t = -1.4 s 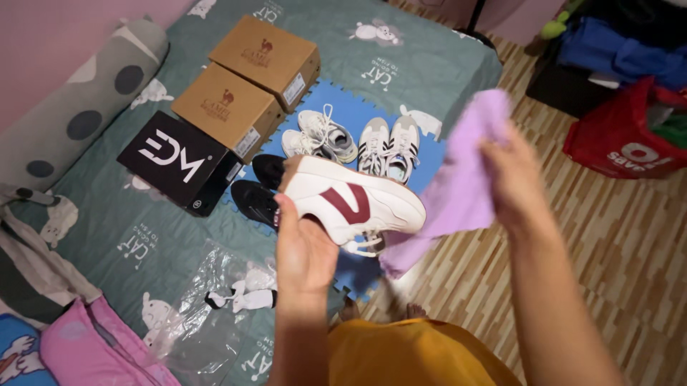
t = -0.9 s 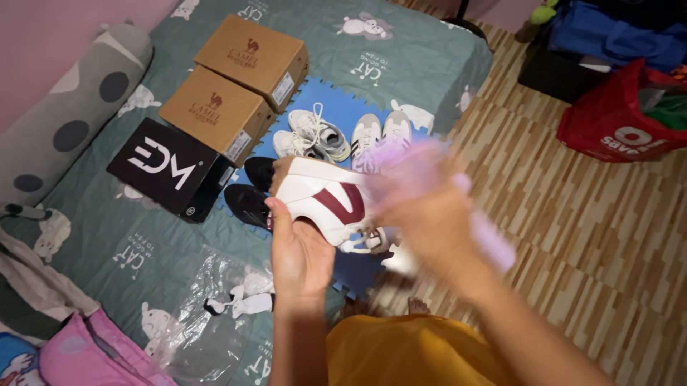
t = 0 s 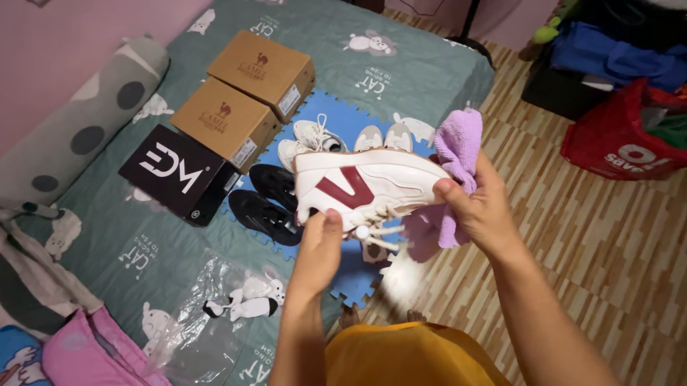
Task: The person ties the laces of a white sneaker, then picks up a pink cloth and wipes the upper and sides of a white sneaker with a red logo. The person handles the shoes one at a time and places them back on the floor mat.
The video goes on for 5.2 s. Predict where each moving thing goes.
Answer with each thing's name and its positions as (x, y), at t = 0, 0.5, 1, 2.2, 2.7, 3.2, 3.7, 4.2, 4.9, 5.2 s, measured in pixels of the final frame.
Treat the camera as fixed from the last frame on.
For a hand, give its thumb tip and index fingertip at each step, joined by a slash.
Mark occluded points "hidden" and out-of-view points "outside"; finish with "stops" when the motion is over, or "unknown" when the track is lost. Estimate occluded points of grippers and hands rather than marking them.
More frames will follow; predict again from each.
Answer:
pinkish-purple cloth: (453, 172) (457, 154) (381, 214) (396, 207) (413, 212) (482, 213) (412, 181) (371, 194) (462, 254) (475, 296)
white sneaker with red logo: (365, 191) (376, 201) (351, 213) (345, 218) (350, 219) (354, 203) (353, 227) (351, 216) (342, 228) (354, 251)
left hand: (332, 211)/(351, 217) (346, 213)/(381, 190) (349, 235)/(379, 214) (351, 268)/(348, 221) (344, 265)/(360, 227) (285, 231)/(343, 193) (320, 250)/(357, 207) (316, 238)/(352, 203) (327, 242)/(339, 232) (357, 266)/(354, 260)
right hand: (441, 180)/(448, 142) (446, 157)/(454, 120) (388, 216)/(372, 198) (396, 223)/(398, 188) (407, 213)/(398, 188) (509, 151)/(497, 130) (411, 201)/(397, 162) (388, 220)/(365, 189) (471, 241)/(468, 220) (483, 280)/(480, 264)

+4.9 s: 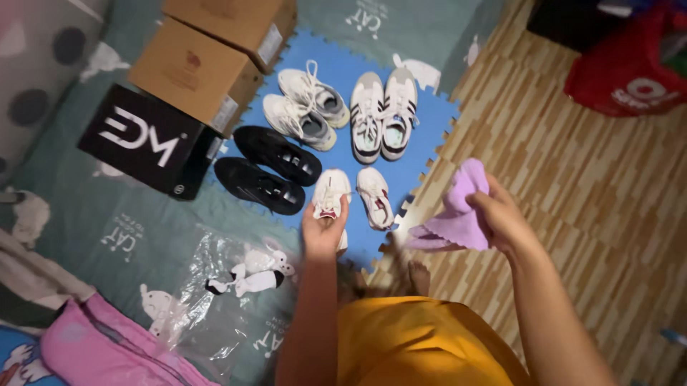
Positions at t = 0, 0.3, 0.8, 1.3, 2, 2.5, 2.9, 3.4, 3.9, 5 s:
pinkish-purple cloth: (459, 212) (469, 252) (474, 262) (493, 275) (458, 178) (523, 233) (473, 181) (470, 227) (473, 297) (492, 301)
white sneaker with red logo: (331, 196) (343, 213) (344, 221) (339, 224) stops
white sneaker with red logo: (375, 197) (375, 197) (375, 197) (369, 192) (454, 158) (522, 185) (545, 280) (515, 313) (495, 349) (455, 304)
left hand: (311, 201)/(324, 188) (343, 219)/(339, 211) (347, 251)/(350, 248) (376, 209)/(379, 215) (394, 178)/(413, 158) (413, 174)/(428, 142) (434, 220)/(447, 210) (427, 251)/(441, 243) (424, 283)/(447, 275) (424, 269)/(433, 264)
right hand: (471, 199)/(468, 174) (478, 236)/(475, 218) (484, 248)/(484, 231) (504, 261)/(508, 241) (456, 186)/(447, 169) (510, 215)/(499, 187) (478, 202)/(477, 177) (477, 252)/(470, 236) (475, 306)/(467, 292) (494, 325)/(492, 323)

